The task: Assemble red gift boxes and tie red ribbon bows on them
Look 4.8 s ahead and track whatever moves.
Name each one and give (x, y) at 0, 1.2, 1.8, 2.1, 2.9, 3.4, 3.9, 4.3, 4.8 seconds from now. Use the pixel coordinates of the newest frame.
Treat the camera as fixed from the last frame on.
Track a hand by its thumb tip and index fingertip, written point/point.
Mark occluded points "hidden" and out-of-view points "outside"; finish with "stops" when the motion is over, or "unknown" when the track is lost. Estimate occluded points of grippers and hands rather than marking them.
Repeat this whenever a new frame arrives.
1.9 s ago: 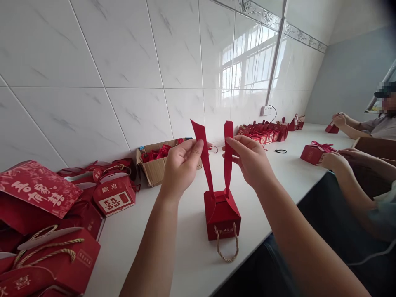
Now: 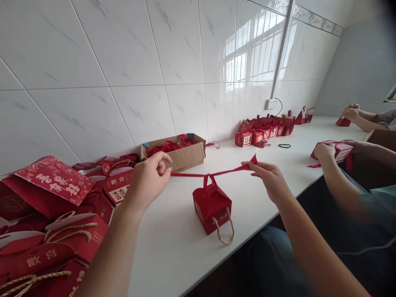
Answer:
small red gift box with gold rope handle: (212, 208) (214, 215) (215, 224) (217, 225) (218, 229) (217, 228) (215, 229) stops
red satin ribbon: (209, 175) (212, 202) (215, 214) (217, 212) (210, 210) (208, 208) (204, 207) (212, 196) (207, 205)
left hand: (168, 172)/(170, 167) (205, 205)/(196, 214) (203, 205)/(190, 215) (204, 207)/(193, 214) (203, 203)/(198, 205) (207, 213)/(197, 224) (206, 197)/(202, 188) (204, 175)/(204, 171) (207, 209)/(203, 208)
right hand: (250, 162)/(243, 164) (222, 197)/(228, 205) (235, 211)/(244, 220) (231, 206)/(225, 202) (215, 207)/(215, 208) (213, 206)/(210, 208) (211, 209)/(206, 213) (209, 203)/(221, 218) (210, 204)/(218, 204)

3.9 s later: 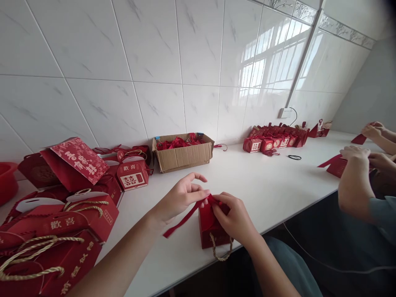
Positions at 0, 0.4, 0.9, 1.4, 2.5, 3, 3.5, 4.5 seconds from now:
small red gift box with gold rope handle: (215, 224) (212, 223) (213, 224) (213, 225) (208, 225) (207, 229) (208, 232) (209, 227)
red satin ribbon: (207, 201) (216, 192) (210, 200) (210, 201) (211, 202) (210, 205) (210, 210) (211, 214)
left hand: (211, 191)/(208, 183) (211, 171)/(211, 168) (210, 204)/(206, 202) (205, 202)/(206, 204) (206, 202)/(208, 205) (204, 207)/(205, 210) (203, 208)/(206, 212) (201, 208)/(200, 212)
right hand: (214, 205)/(209, 207) (212, 198)/(222, 214) (213, 199)/(221, 201) (215, 204)/(210, 204) (215, 199)/(207, 207) (217, 207)/(211, 208) (216, 202)/(213, 192) (219, 211)/(201, 217)

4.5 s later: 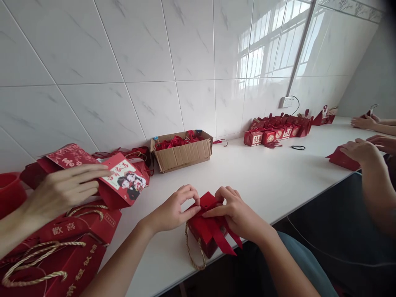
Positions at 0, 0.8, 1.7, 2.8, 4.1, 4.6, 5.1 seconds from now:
small red gift box with gold rope handle: (207, 226) (206, 229) (206, 229) (210, 234) (209, 234) (208, 236) (248, 156)
red satin ribbon: (209, 213) (205, 215) (204, 213) (210, 218) (210, 216) (208, 221) (247, 147)
left hand: (199, 207)/(198, 211) (202, 202)/(197, 215) (195, 210)/(194, 212) (210, 211)/(192, 216) (210, 209)/(190, 215) (182, 188)/(192, 198) (182, 188)/(186, 188)
right hand: (218, 209)/(199, 216) (219, 211)/(199, 219) (222, 211)/(200, 218) (219, 199)/(230, 200) (222, 201)/(234, 206) (231, 277)/(216, 198) (240, 196)/(257, 183)

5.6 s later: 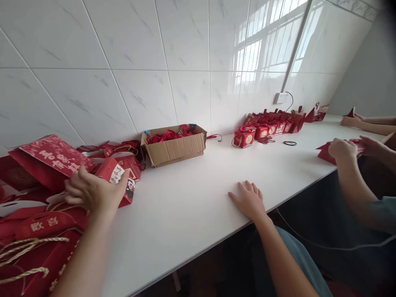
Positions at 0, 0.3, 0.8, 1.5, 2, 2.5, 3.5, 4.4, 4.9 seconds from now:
triangular red gift box with cartoon couple: (116, 181) (124, 179) (201, 204) (205, 209) (219, 211) (230, 226) (230, 216) stops
left hand: (129, 170)/(86, 164) (125, 176)/(110, 169) (194, 194)/(189, 192) (165, 148)/(165, 145) (167, 163)/(165, 164) (166, 169)/(165, 171) (168, 172)/(166, 172) (171, 171)/(168, 168) (171, 176)/(169, 173)
right hand: (231, 192)/(240, 183) (231, 193)/(239, 185) (216, 195)/(220, 176) (220, 190)/(216, 195) (238, 181)/(236, 186) (231, 182)/(222, 188) (228, 185)/(220, 195) (226, 185)/(218, 193) (226, 185)/(215, 191)

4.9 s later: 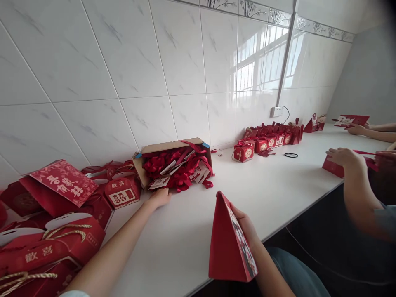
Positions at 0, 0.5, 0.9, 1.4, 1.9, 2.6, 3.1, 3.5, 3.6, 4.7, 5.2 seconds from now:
triangular red gift box with cartoon couple: (231, 242) (231, 240) (231, 243) (232, 246) (235, 244) (231, 256) (246, 255) (250, 253) (251, 253) hidden (258, 246)
tan strap handle with gold studs: hidden hidden (178, 170) (169, 175) (172, 170) (227, 240) (232, 243) (182, 199) (182, 199) hidden hidden
left hand: (171, 196)/(170, 191) (177, 188)/(173, 188) (169, 178)/(168, 178) (176, 182)/(178, 178) (169, 169)/(171, 162) (216, 237)/(220, 240) (232, 243)/(231, 254) (232, 232)/(239, 244) (232, 232)/(239, 242) unknown
right hand: (227, 204)/(215, 213) (227, 204)/(215, 214) (227, 205)/(217, 213) (227, 204)/(213, 211) (232, 200)/(221, 209) (244, 227)/(237, 231) (257, 247)/(251, 247) (262, 246)/(255, 246) (263, 247)/(255, 245) unknown

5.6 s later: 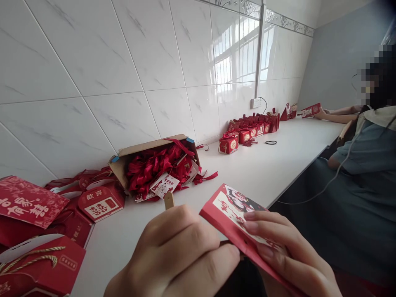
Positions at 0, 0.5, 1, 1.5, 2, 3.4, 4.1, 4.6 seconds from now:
triangular red gift box with cartoon couple: (240, 227) (248, 224) (241, 215) (245, 213) (246, 210) (217, 182) stops
tan strap handle with gold studs: hidden (179, 196) (228, 243) (268, 263) (251, 245) (237, 233) (230, 216) (223, 212)
right hand: (260, 257)/(260, 251) (260, 229)/(263, 224) (247, 226)/(247, 221) (258, 228)/(254, 224) (253, 201)/(252, 197) (235, 232)/(241, 235) (236, 215)/(236, 222) (228, 185)/(233, 175)

